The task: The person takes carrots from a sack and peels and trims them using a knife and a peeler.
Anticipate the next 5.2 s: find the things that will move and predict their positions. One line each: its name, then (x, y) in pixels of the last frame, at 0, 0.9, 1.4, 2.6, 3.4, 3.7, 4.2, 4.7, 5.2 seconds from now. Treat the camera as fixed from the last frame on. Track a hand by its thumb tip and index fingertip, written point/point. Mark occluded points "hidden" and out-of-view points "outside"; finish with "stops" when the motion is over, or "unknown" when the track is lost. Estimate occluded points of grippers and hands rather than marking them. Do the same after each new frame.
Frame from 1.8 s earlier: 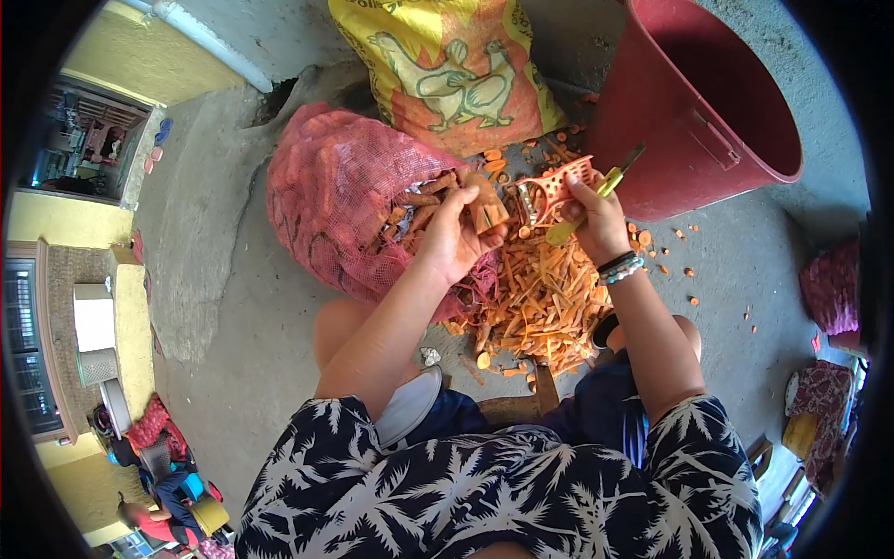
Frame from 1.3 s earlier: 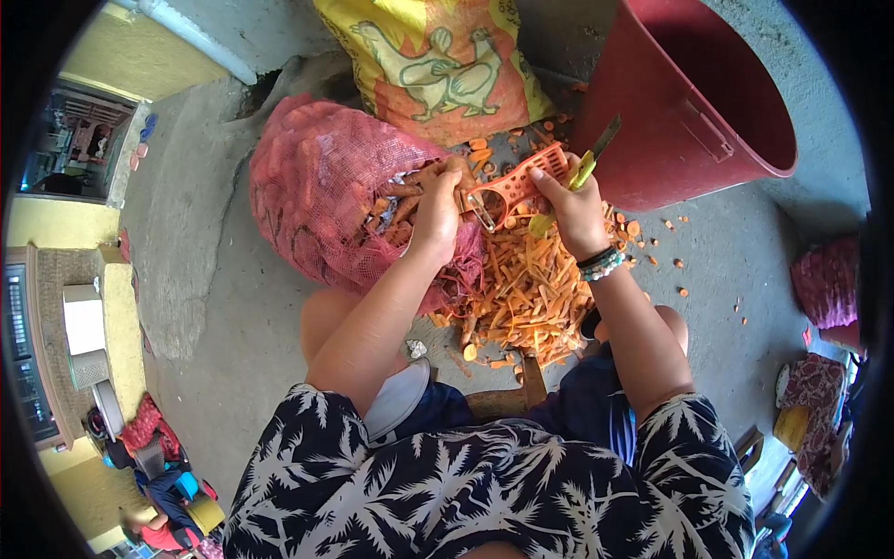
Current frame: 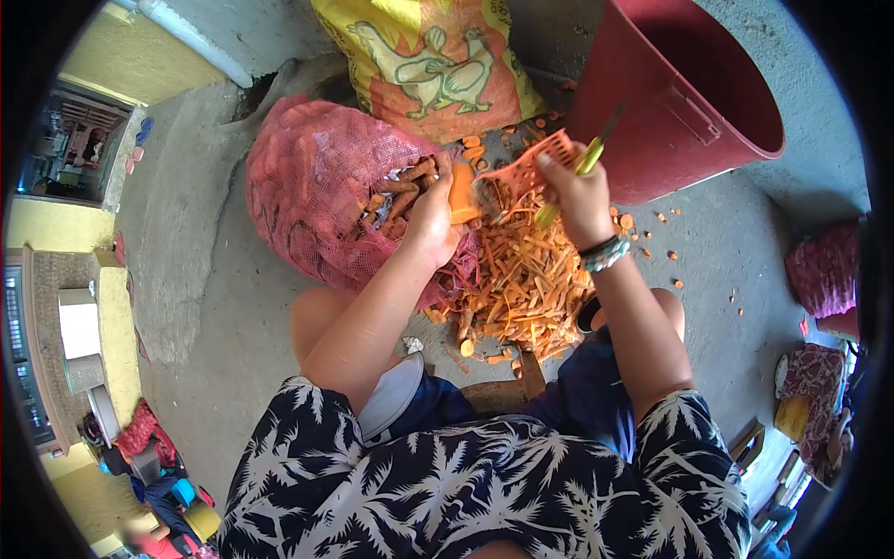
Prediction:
short thick carrot: (462, 194) (490, 214) (488, 204) (480, 192) (475, 196) (485, 207) (470, 195) (476, 199) (468, 198)
orange plastic peeler: (524, 175) (563, 142) (526, 178) (528, 181) (529, 181) (524, 170) (522, 184) (539, 159) (560, 148)
green-handled knife: (588, 158) (611, 144) (581, 160) (589, 169) (587, 172) (580, 155) (583, 174) (596, 157) (616, 155)
left hand: (445, 170)/(473, 172) (477, 182)/(498, 181) (470, 177)/(494, 176) (463, 170)/(487, 169) (461, 175)/(483, 169) (458, 171)/(485, 170) (452, 170)/(476, 170) stops
right hand: (546, 155)/(552, 148) (568, 137)/(575, 131) (545, 157)/(554, 147) (543, 167)/(551, 159) (541, 169)/(548, 164) (541, 152)/(550, 141) (540, 167)/(545, 161) (554, 149)/(562, 143) (580, 139)/(584, 137)

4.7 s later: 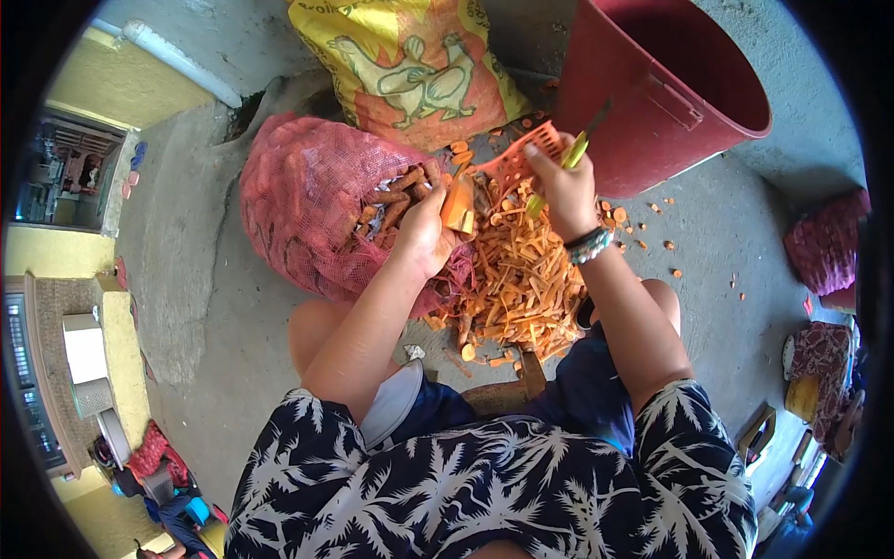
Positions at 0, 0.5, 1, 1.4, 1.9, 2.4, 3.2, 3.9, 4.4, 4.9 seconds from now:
short thick carrot: (458, 204) (450, 204) (483, 197) (476, 213) (484, 217) (456, 199) (473, 212) (462, 213) (487, 218) (463, 206)
orange plastic peeler: (517, 159) (538, 147) (517, 193) (545, 146) (568, 134) (563, 175) (555, 227) (569, 271) (559, 249) (541, 225)
green-handled knife: (574, 152) (595, 149) (550, 159) (594, 152) (613, 133) (493, 214) (544, 176) (530, 220) (555, 197) (532, 188)
left hand: (436, 177)/(463, 183) (435, 175)/(460, 182) (466, 195)/(464, 180) (491, 230)/(495, 199) (493, 238)/(495, 224) (487, 215)/(476, 203) (507, 221)/(496, 223) (478, 229)/(476, 211) (501, 233)/(486, 206) (482, 224)/(468, 191)
right hand: (530, 149)/(539, 142) (557, 136)/(562, 134) (524, 169)/(515, 163) (557, 137)/(560, 139) (566, 128)/(582, 117) (503, 229)/(504, 214) (548, 193)/(561, 192) (556, 229)/(558, 228) (555, 212)/(566, 205) (531, 198)/(541, 190)

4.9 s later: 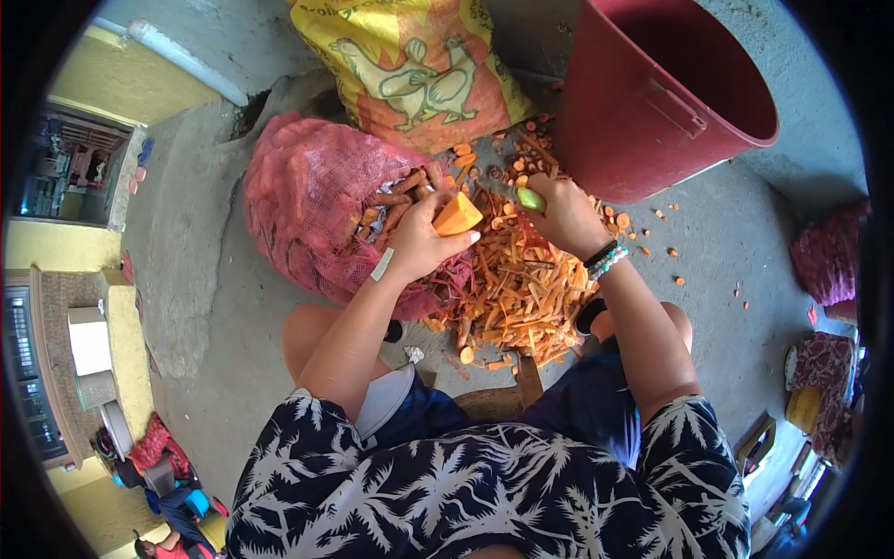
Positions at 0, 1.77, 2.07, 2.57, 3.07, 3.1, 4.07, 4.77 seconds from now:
short thick carrot: (455, 215) (742, 6) hidden hidden hidden hidden hidden hidden
long tapered carrot: hidden hidden hidden hidden hidden hidden (411, 177) (467, 269)
orange plastic peeler: (535, 235) (558, 262) (552, 271) hidden hidden hidden (537, 279) (538, 349)
green-handled knife: (527, 197) (520, 208) (508, 224) (481, 222) (479, 221) (482, 219) (494, 230) (546, 281)
left hand: (474, 234)/(461, 200) outside (420, 176)/(414, 184) (414, 203)/(411, 204) (435, 166)/(433, 166) (437, 165)/(433, 164) (402, 170)/(396, 166) (467, 317)/(470, 280)
right hand: (525, 208)/(535, 199) (537, 225)/(543, 217) (528, 233)/(534, 233) (506, 226)/(508, 229) (502, 228)/(502, 229) (503, 226)/(502, 227) (518, 248)/(520, 246) (523, 311)/(530, 300)

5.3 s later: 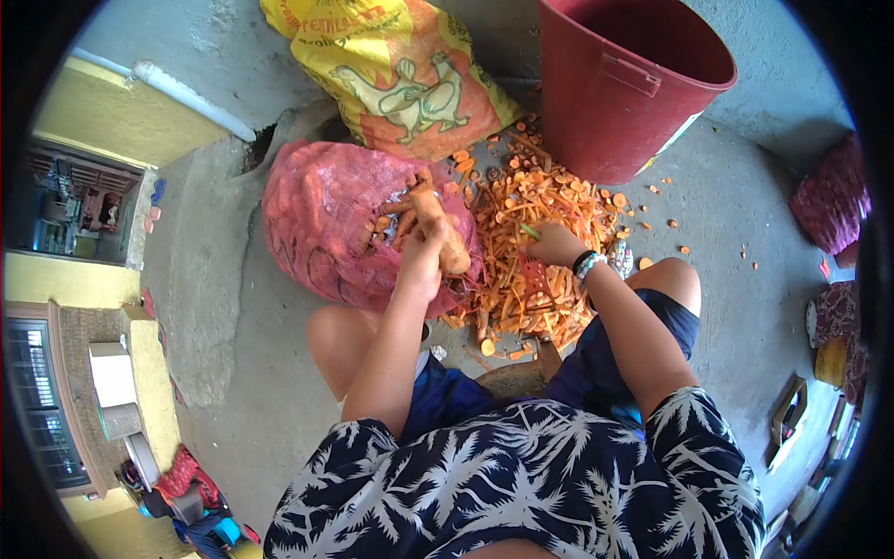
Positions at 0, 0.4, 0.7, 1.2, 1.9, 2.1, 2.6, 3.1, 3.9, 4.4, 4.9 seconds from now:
long tapered carrot: (440, 232) (423, 228) (438, 221) (472, 242) (476, 242) (478, 244) (453, 223) (468, 224) (430, 223) (453, 230) (463, 234)
orange plastic peeler: (535, 278) (466, 324) (460, 310) (498, 267) (528, 277) (533, 280) (518, 257) (492, 265) (539, 219) (491, 205) (490, 217)
green-handled knife: (527, 229) (489, 275) (492, 259) (499, 234) (509, 236) (513, 234) (510, 214) (489, 238) (532, 174) (549, 188) (543, 196)
left hand: (443, 222)/(447, 219) (407, 208)/(409, 205) (403, 202)/(417, 201) (477, 275)/(469, 248) (482, 269)/(477, 251) (477, 265)/(467, 252) (465, 254)/(459, 229) (477, 256)/(469, 240) (428, 219)/(431, 211) (464, 235)/(458, 222) (476, 237)/(471, 224)
right hand: (522, 251)/(537, 249) (469, 292)/(471, 292) (466, 273)/(464, 270) (502, 241)/(501, 231) (516, 242)/(514, 236) (516, 243)/(518, 242) (519, 228)/(523, 226) (504, 243)/(512, 241) (537, 186)/(549, 183) (510, 192)/(510, 198) (512, 201)/(510, 206)

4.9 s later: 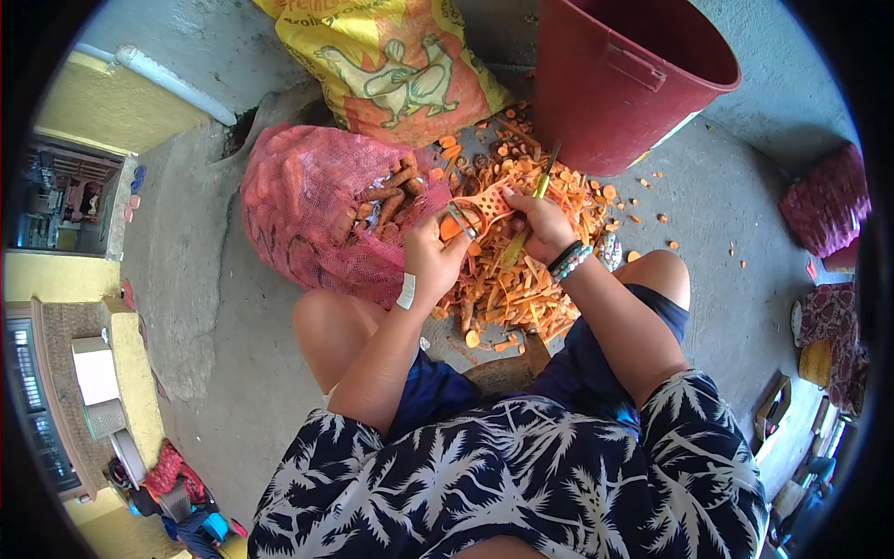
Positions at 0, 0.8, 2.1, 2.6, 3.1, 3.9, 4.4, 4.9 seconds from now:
long tapered carrot: (454, 226) (463, 232) (437, 212) (447, 226) (448, 228) (453, 230) (441, 219) (458, 224)
orange plastic peeler: (483, 208) (476, 212) (500, 160) (542, 128) (507, 148) (517, 139) (517, 143) (481, 183)
green-handled knife: (541, 187) (526, 168) (561, 147) (600, 124) (565, 136) (572, 128) (574, 133) (527, 149)
left hand: (469, 229)/(464, 216) (444, 203)/(469, 205) (415, 189)/(447, 193) (423, 196)/(461, 212) (431, 197)/(459, 214) (434, 202)/(461, 216) (425, 198)/(450, 205) (438, 195)/(460, 184)
right hand: (507, 191)/(504, 197) (488, 186)/(483, 174) (525, 140)/(523, 138) (565, 112)/(570, 109) (525, 132)/(530, 127) (535, 123)/(540, 117) (535, 128)/(538, 123) (492, 160)/(491, 150)

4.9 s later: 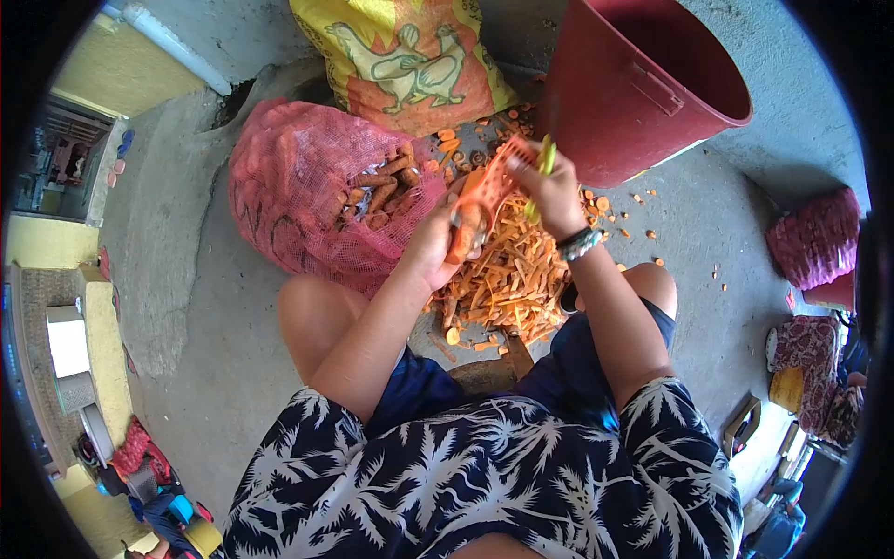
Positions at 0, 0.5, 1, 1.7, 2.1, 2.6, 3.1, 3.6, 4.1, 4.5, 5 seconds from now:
long tapered carrot: (465, 224) (459, 212) (466, 213) (467, 217) (443, 201) (432, 197) (461, 217) (468, 217) (443, 190) (447, 186) (473, 214)
orange plastic peeler: (494, 184) (491, 192) (564, 132) (528, 144) (486, 196) (485, 198) (494, 176) (502, 161) (496, 187) (486, 192) (553, 131)
green-handled knife: (546, 157) (555, 168) (623, 141) (580, 139) (556, 182) (550, 185) (548, 153) (556, 144) (558, 179) (542, 171) (603, 135)
left hand: (449, 191)/(471, 182) (443, 188)/(460, 178) (438, 187)/(477, 196) (443, 191)/(478, 197) (428, 185)/(453, 177) (413, 187)/(439, 169) (439, 199)/(470, 194) (464, 212)/(478, 213) (424, 189)/(446, 190) (429, 186)/(452, 178) (459, 208)/(479, 210)
right hand: (509, 162)/(508, 151) (510, 169)/(511, 158) (591, 119)/(594, 117) (548, 128)/(549, 122) (513, 174)/(514, 166) (506, 179)/(506, 170) (511, 154)/(512, 142) (528, 141)/(532, 131) (521, 171)/(522, 165) (504, 172)/(507, 166) (574, 118)/(577, 119)

